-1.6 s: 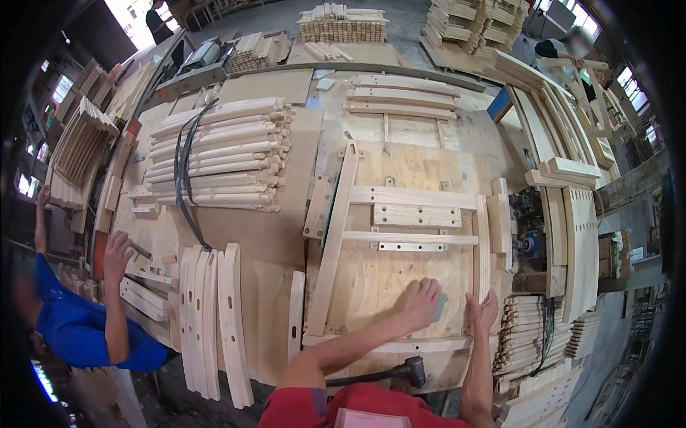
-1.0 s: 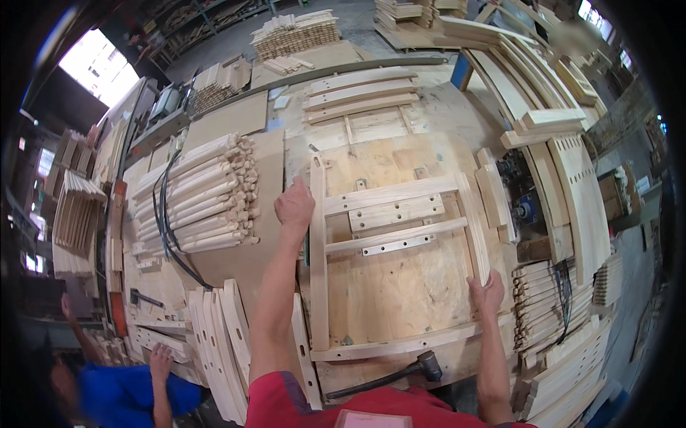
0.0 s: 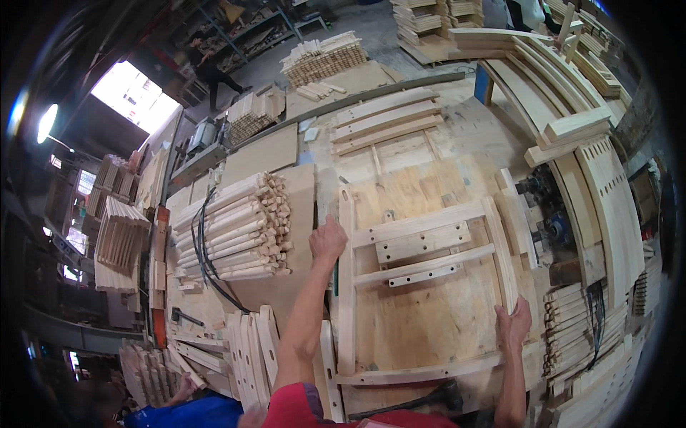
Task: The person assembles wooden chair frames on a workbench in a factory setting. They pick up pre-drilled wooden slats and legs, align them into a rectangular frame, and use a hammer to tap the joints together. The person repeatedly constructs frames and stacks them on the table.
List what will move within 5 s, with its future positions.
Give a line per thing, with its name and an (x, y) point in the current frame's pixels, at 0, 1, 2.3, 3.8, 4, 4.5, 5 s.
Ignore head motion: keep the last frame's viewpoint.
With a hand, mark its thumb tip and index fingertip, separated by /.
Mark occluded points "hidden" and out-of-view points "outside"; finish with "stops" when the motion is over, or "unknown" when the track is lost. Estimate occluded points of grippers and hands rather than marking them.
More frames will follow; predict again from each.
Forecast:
assembled wooden chair frame: (424, 265) (422, 264) (455, 95) (542, 62) stops
slotted wooden chair leg: (331, 369) (331, 369) hidden (340, 383) (328, 388) (353, 285) (359, 267)
slotted wooden chair leg: (577, 203) (577, 203) hidden (602, 200) (564, 247) (511, 240) (531, 268)
left hand: (337, 224)/(331, 225) (336, 223)/(332, 224) (327, 204)/(302, 173) (343, 415)/(337, 415) (339, 425)/(336, 424) (360, 303)/(341, 301) (363, 304)/(342, 298)
right hand: (499, 308)/(515, 294) (499, 307)/(515, 295) (576, 202)/(572, 211) (607, 252)/(612, 232) (575, 301)/(576, 277) (506, 276)/(527, 256) (544, 292)/(547, 281)

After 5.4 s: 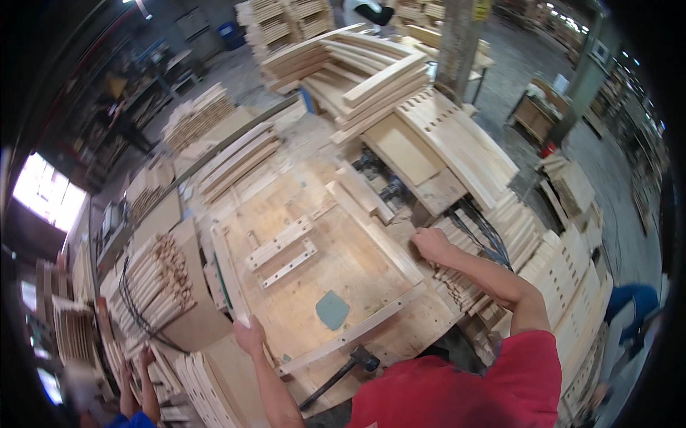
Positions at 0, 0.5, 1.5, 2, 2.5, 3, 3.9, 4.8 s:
slotted wooden chair leg: (233, 284) (227, 284) (221, 285) (214, 285) (212, 285) (215, 280) (224, 272) (212, 274)
thin wooden rail: hidden hidden (319, 266) (289, 260) (293, 258) (295, 260) (285, 263) (285, 263)
wide curved wooden slat: (238, 162) (238, 162) (238, 162) (238, 162) (238, 162) (238, 162) (238, 165) (277, 219)
left hand: (253, 313)/(241, 317) (252, 316)/(241, 321) (251, 315)/(241, 321) (256, 317)/(249, 324) (256, 316)/(249, 323) (257, 317)/(250, 325) (265, 329)/(255, 335) (258, 320)/(249, 327)
right hand: (420, 242)/(419, 240) (430, 247)/(422, 244) (265, 306)/(253, 296) (255, 293)/(250, 286) (261, 291)/(251, 284) (259, 292)/(254, 289) (241, 166)/(235, 160) (285, 220)/(272, 214)

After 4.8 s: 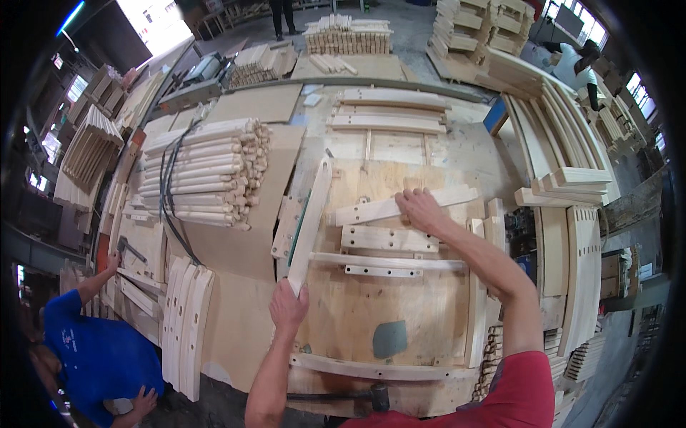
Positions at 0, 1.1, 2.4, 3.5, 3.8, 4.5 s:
slotted wooden chair leg: (309, 227) (312, 230) (316, 246) stops
slotted wooden chair leg: (477, 294) (477, 294) (477, 281) (477, 289) (474, 281) (474, 283)
wide curved wooden slat: (402, 205) (399, 211) (405, 222) stops
left hand: (305, 287)/(289, 287) (305, 287)/(290, 286) (415, 215)/(403, 212) (438, 274)/(437, 261) (439, 270)/(439, 254) (443, 234)/(438, 216)
right hand: (409, 213)/(401, 198) (401, 217)/(398, 206) (467, 315)/(488, 303) (464, 317)/(479, 302) stops

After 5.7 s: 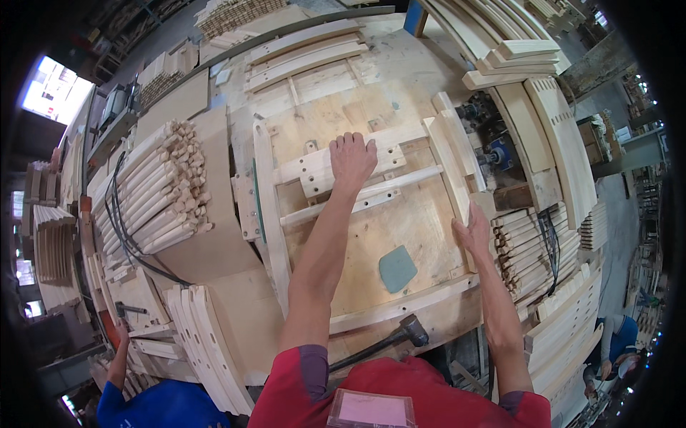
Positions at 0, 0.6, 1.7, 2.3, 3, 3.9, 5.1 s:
slotted wooden chair leg: (453, 184) (456, 194) (456, 194) (443, 189) stops
left hand: (373, 143)/(360, 143) (372, 144)/(358, 142) (369, 144)/(355, 142) (361, 146)/(349, 144) (351, 146)/(339, 147) (332, 140)/(322, 147) (391, 257)/(383, 246)
right hand: (454, 221)/(466, 204) (382, 232)/(376, 217) (304, 229)/(297, 210) (450, 236)/(467, 214) (446, 235)/(461, 218) (439, 234)/(457, 220) (444, 225)/(468, 207)

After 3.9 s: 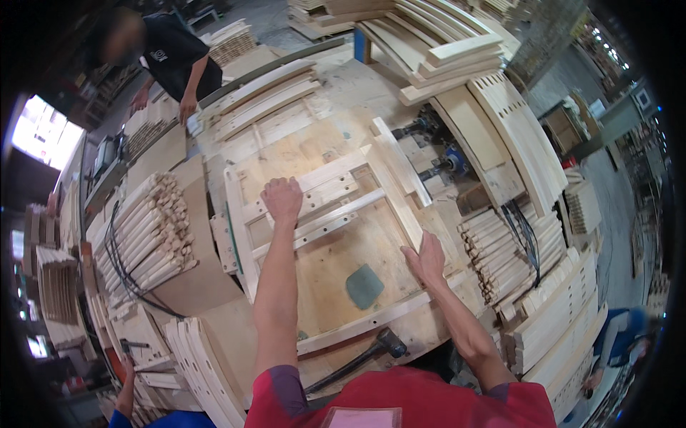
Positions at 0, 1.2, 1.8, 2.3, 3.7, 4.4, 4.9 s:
green sanding pad: (364, 287) (362, 284) (285, 243) (227, 209) stops
left hand: (293, 178)/(287, 184) (359, 276)/(351, 267) (227, 205)/(223, 205) (227, 205)/(223, 206) (229, 213)/(226, 207) stops
right hand: (405, 249)/(421, 232) (407, 240)/(428, 218) (298, 182)/(309, 174) (296, 179)/(312, 177) stops

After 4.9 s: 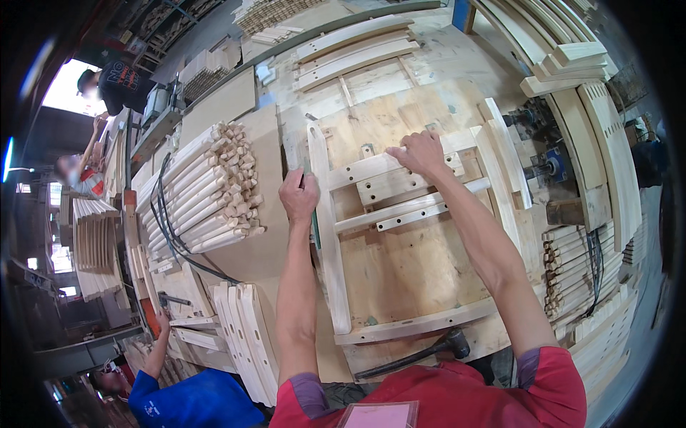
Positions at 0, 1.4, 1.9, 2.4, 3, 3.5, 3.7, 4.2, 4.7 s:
green sanding pad: (307, 171) (307, 210) (308, 208) (311, 213) (415, 263) stops
slotted wooden chair leg: (328, 227) (328, 227) (328, 227) (328, 227) (330, 213) (340, 83) outside outside hidden
slotted wooden chair leg: (502, 198) (502, 198) (502, 198) (502, 198) (506, 200) (583, 165) (623, 106) (582, 32) (616, 82)
thin wooden rail: (413, 204) (413, 204) (413, 204) (413, 204) (419, 196) (494, 82) (576, 7) outside (601, 40)
wide curved wooden slat: (400, 159) (400, 159) (400, 159) (400, 159) (417, 153) (520, 24) hidden hidden (601, 31)
left hand: (306, 173)/(303, 167) (310, 213)/(309, 209) (310, 214)/(309, 211) (313, 212)/(312, 211) (355, 282)/(324, 273) (331, 198)/(309, 174) (380, 74)/(340, 11) (360, 305)/(343, 288) (412, 260)/(397, 234)
right hand: (388, 150)/(405, 148) (386, 150)/(400, 147) (386, 150)/(400, 148) (407, 173)/(414, 154) (495, 243)/(510, 226) (586, 195)/(575, 198) (599, 90)/(592, 97) (551, 16)/(542, 23) (577, 256)/(582, 230)

